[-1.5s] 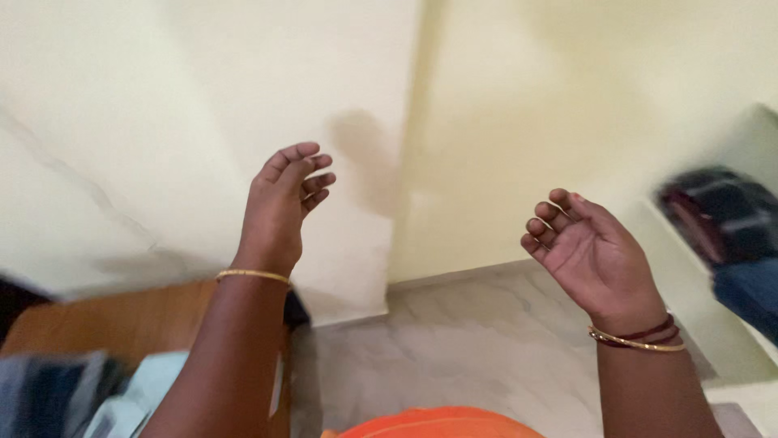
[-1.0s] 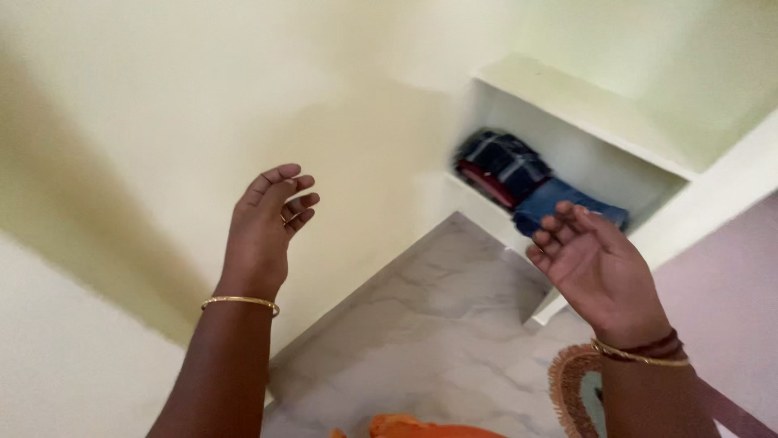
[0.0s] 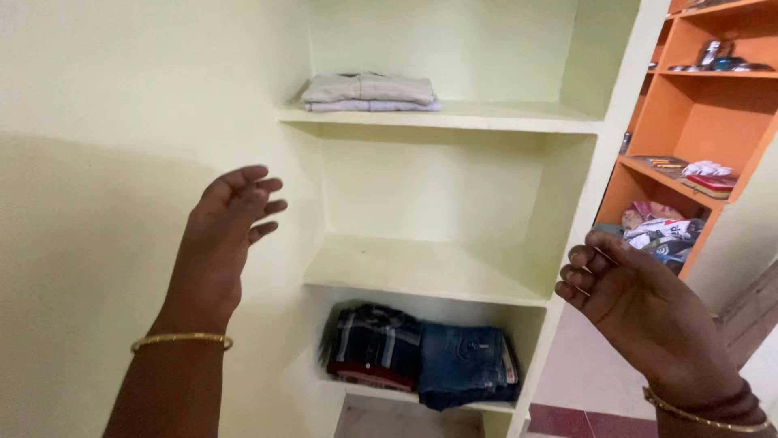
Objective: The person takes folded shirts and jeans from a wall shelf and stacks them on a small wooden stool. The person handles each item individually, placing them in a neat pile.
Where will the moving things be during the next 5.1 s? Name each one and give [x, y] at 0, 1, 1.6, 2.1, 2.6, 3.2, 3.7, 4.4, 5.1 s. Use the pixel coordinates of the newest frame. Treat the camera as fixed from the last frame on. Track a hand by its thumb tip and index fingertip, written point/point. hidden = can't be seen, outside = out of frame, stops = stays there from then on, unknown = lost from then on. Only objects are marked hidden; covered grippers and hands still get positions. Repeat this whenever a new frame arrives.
beige shirt with white stripes: [368, 88] [368, 88] [380, 102] [398, 92] [404, 141] [315, 203] [183, 305] outside hidden
left hand: [260, 194]/[267, 176] [347, 101]/[336, 74] [319, 103]/[305, 120] [318, 97]/[342, 128] [345, 142]/[342, 151] [253, 200]/[230, 201] [34, 340]/[5, 359] outside unknown
right hand: [616, 240]/[592, 244] [409, 121]/[406, 89] [410, 94]/[407, 94] [430, 74]/[419, 74] [467, 155]/[450, 153] [371, 175]/[328, 201] [259, 219]/[210, 267] [79, 301]/[12, 414] unknown

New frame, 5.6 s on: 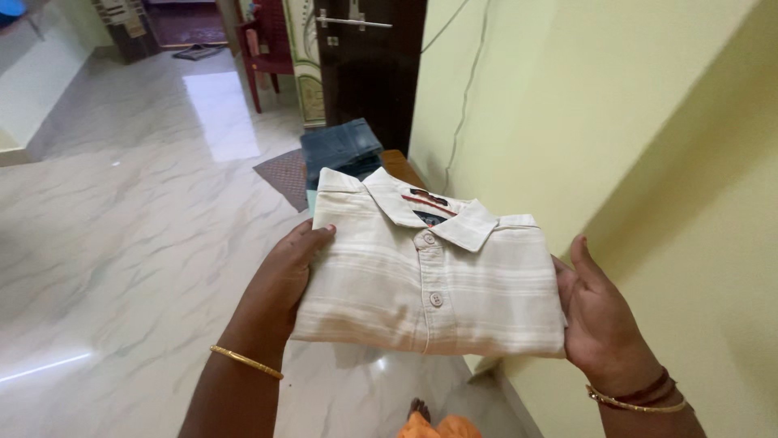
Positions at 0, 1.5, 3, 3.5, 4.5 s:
beige shirt with white stripes: [429, 274] [366, 92] [344, 182] [344, 182] hidden
left hand: [330, 228]/[345, 223] [327, 83]/[334, 91] [332, 143]/[333, 155] [385, 88]/[390, 92] [625, 150]/[641, 155]
right hand: [580, 235]/[510, 249] [434, 91]/[422, 107] [404, 146]/[398, 153] [494, 130]/[488, 131] outside

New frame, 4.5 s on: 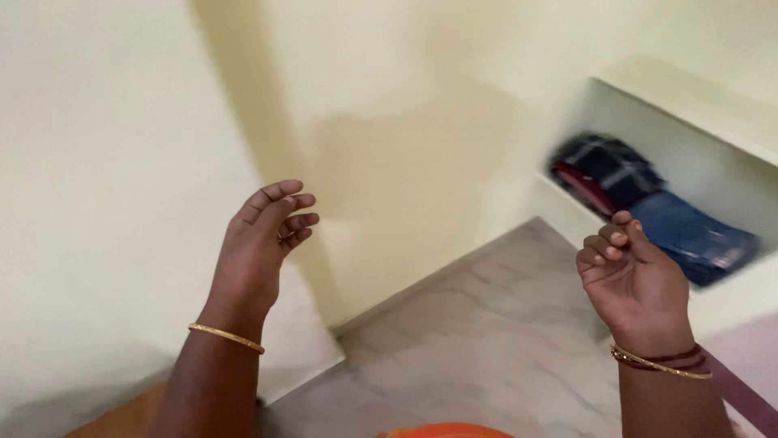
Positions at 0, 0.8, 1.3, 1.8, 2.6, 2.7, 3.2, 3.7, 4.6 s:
left hand: [287, 200]/[299, 187] [558, 106]/[570, 103] [610, 39]/[621, 34] outside outside outside outside outside outside
right hand: [635, 218]/[626, 221] outside outside outside outside outside outside outside outside

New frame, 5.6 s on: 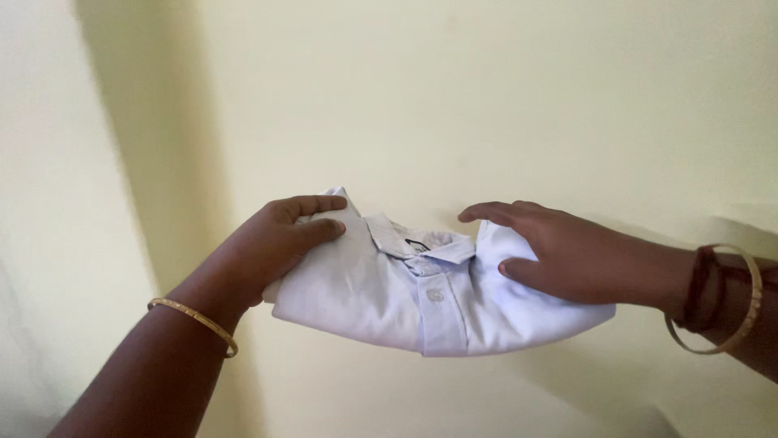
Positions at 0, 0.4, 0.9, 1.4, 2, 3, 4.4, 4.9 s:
pale blue collared shirt: [433, 294] [239, 319] outside outside outside outside outside outside
left hand: [341, 223]/[342, 212] [123, 284]/[126, 264] outside outside outside outside unknown
right hand: [505, 272]/[467, 217] [302, 280]/[285, 231] outside/[75, 399] [22, 430]/[31, 406] outside outside outside outside

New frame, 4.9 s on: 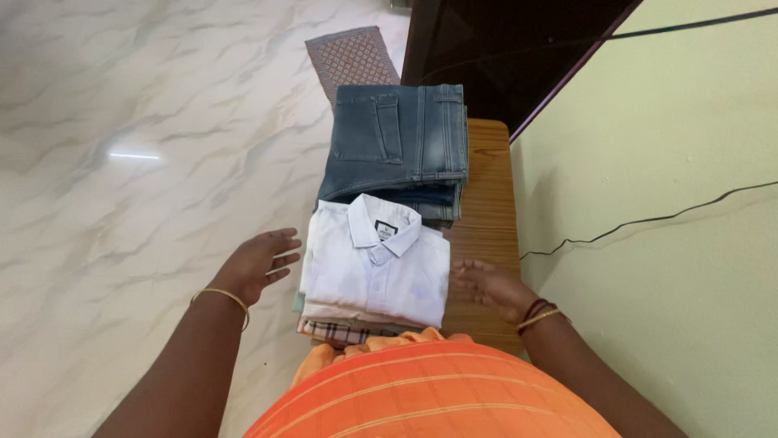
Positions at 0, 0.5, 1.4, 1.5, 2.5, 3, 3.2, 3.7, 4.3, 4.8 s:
left hand: [288, 239]/[296, 233] [330, 194]/[342, 186] [375, 98]/[392, 90] [389, 106]/[407, 99] [704, 321]/[696, 284] outside outside outside outside unknown
right hand: [463, 273]/[454, 269] [504, 214]/[487, 211] [683, 244]/[644, 228] [700, 257]/[659, 241] outside unknown

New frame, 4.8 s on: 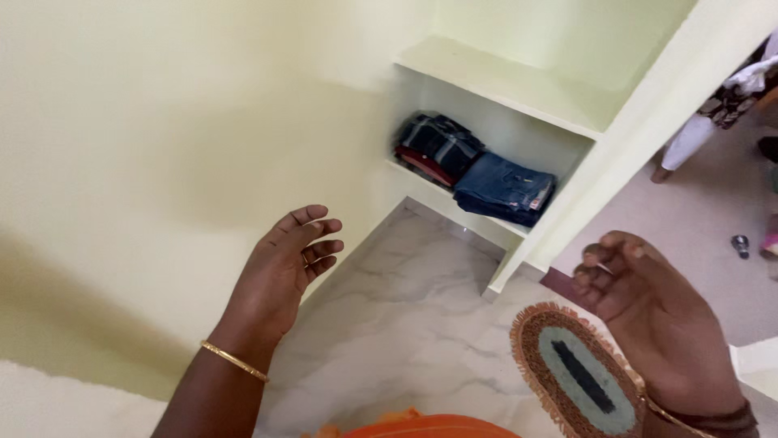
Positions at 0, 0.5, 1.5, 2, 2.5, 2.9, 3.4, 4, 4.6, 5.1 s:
folded blue jeans with waist label: [504, 189] [504, 189] [504, 189] [504, 189] [504, 189] [498, 181] [498, 198] [478, 200] [404, 191] [266, 275]
left hand: [312, 225]/[324, 215] [478, 191]/[482, 186] [454, 157]/[454, 161] [468, 173]/[454, 180] [470, 176]/[463, 186] [466, 182]/[463, 191] [481, 175]/[464, 196] [472, 175]/[464, 197] [396, 153]/[386, 178] [219, 260]/[234, 291]
right hand: [639, 244]/[612, 246] outside/[751, 271] [558, 205]/[547, 208] [536, 207]/[528, 208] [528, 189]/[525, 203] [523, 180]/[523, 187] [538, 204]/[532, 207] [529, 191]/[522, 199] [468, 173]/[443, 200] [305, 194]/[288, 226]

